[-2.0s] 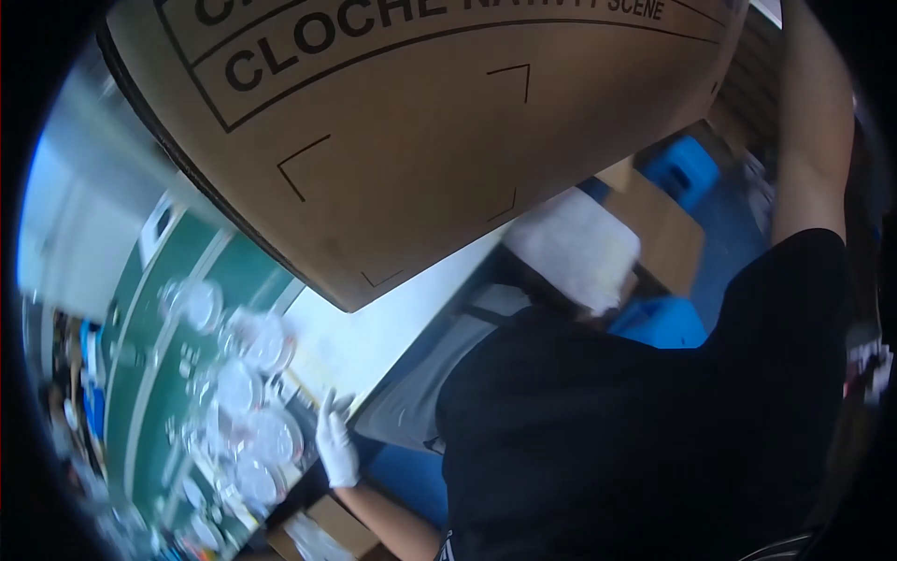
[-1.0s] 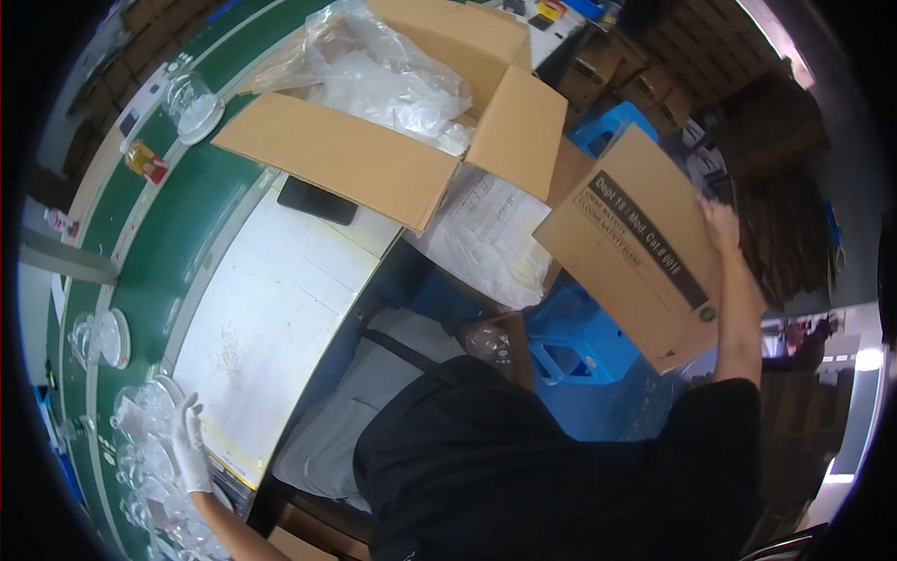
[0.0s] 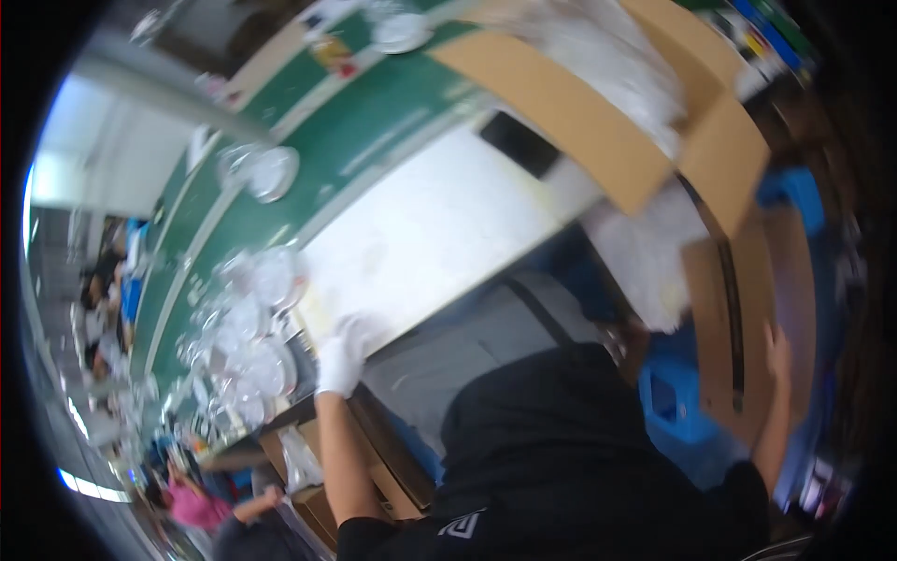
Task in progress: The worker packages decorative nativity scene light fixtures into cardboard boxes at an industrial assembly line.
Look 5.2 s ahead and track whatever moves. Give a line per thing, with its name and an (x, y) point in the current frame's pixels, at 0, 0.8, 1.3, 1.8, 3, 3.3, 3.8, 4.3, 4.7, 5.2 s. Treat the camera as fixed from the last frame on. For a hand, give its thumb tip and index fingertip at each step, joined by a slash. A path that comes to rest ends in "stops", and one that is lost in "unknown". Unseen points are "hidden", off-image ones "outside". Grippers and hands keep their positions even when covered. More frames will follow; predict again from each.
printed cardboard box: (750, 316) (746, 300) (717, 274) stops
clear nativity cloche light: (261, 171) (261, 171) (275, 133) (306, 202) (353, 290) (361, 290) (377, 300) (367, 290) (339, 312) (386, 413)
left hand: (361, 339)/(355, 322) (243, 137)/(231, 118) (261, 143)/(256, 131) (277, 199)/(276, 192) (310, 280)/(313, 262) (308, 268)/(333, 253) (324, 310)/(327, 291) (353, 273)/(350, 255) (284, 339)/(280, 322) (348, 399)/(366, 381)
right hand: (767, 322)/(774, 318) (761, 303)/(768, 295) (610, 308)/(611, 295) (518, 303)/(511, 284) (409, 315)/(388, 252) (410, 317)/(391, 253) (420, 313)/(395, 254) (393, 288)/(390, 270) (385, 307)/(384, 285) (375, 335)/(391, 348)

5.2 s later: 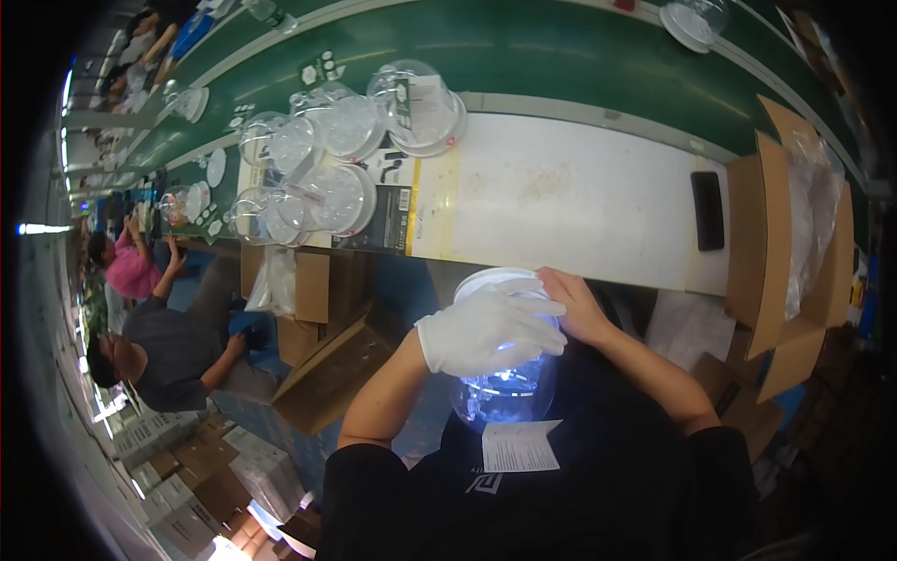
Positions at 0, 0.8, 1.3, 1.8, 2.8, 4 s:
clear nativity cloche light: (503, 351) (519, 312) (561, 217) (566, 175) (684, 138) (664, 163)
left hand: (529, 343)/(554, 335) (453, 313)/(463, 290) (520, 248)/(512, 260) (498, 155)/(531, 142) (702, 121)/(683, 123) (472, 377)/(485, 378)
right hand: (541, 273)/(534, 287) (576, 255)/(558, 273) (634, 206)/(609, 218) (623, 220)/(618, 185) (646, 243)/(647, 235) (423, 226)/(398, 211)

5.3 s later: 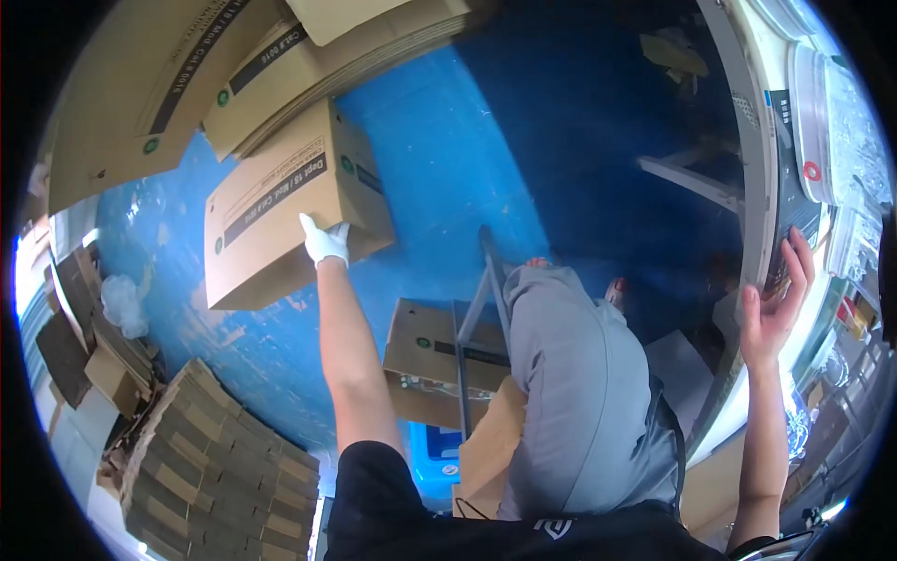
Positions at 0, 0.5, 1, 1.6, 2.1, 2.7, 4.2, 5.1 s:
printed cardboard box with pulp tray: (292, 208) (364, 218) hidden outside (759, 516) (680, 487) stops
clear plastic bag: hidden hidden hidden (591, 326) (591, 326) (604, 316) (627, 336) (648, 373)
left hand: (298, 213)/(315, 208) (235, 290)/(251, 265) unknown
right hand: (750, 281)/(785, 239) (729, 266)/(768, 225) unknown

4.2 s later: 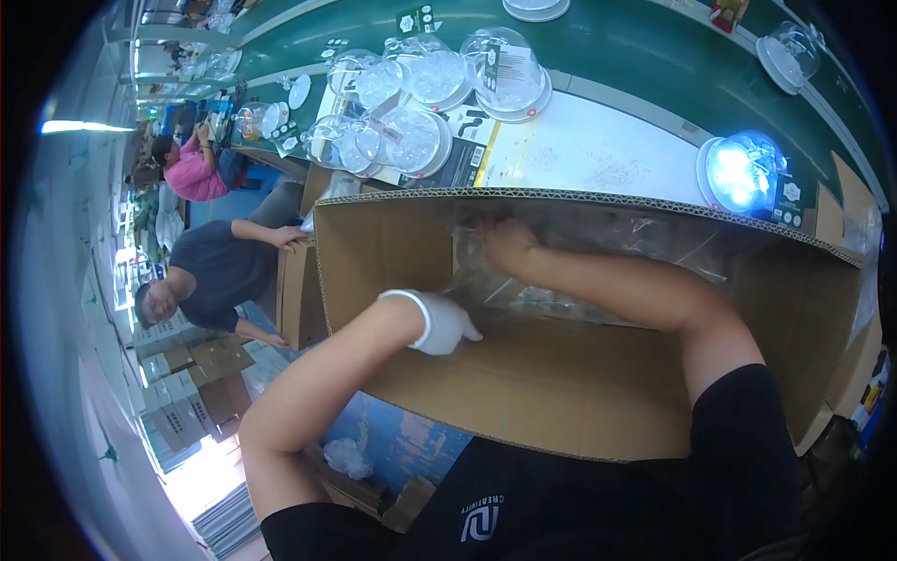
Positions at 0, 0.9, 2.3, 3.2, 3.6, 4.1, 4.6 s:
printed cardboard box with pulp tray: (575, 323) (575, 323) (558, 262) (585, 381) stops
clear nativity cloche light: (535, 7) (535, 7) (643, 14) (517, 10) (570, 39) (508, 96) (520, 78)
left hand: (441, 337)/(477, 337) (446, 318)/(439, 318) (344, 209)/(327, 174) unknown
right hand: (492, 242)/(487, 220) (469, 250)/(486, 209) outside unknown

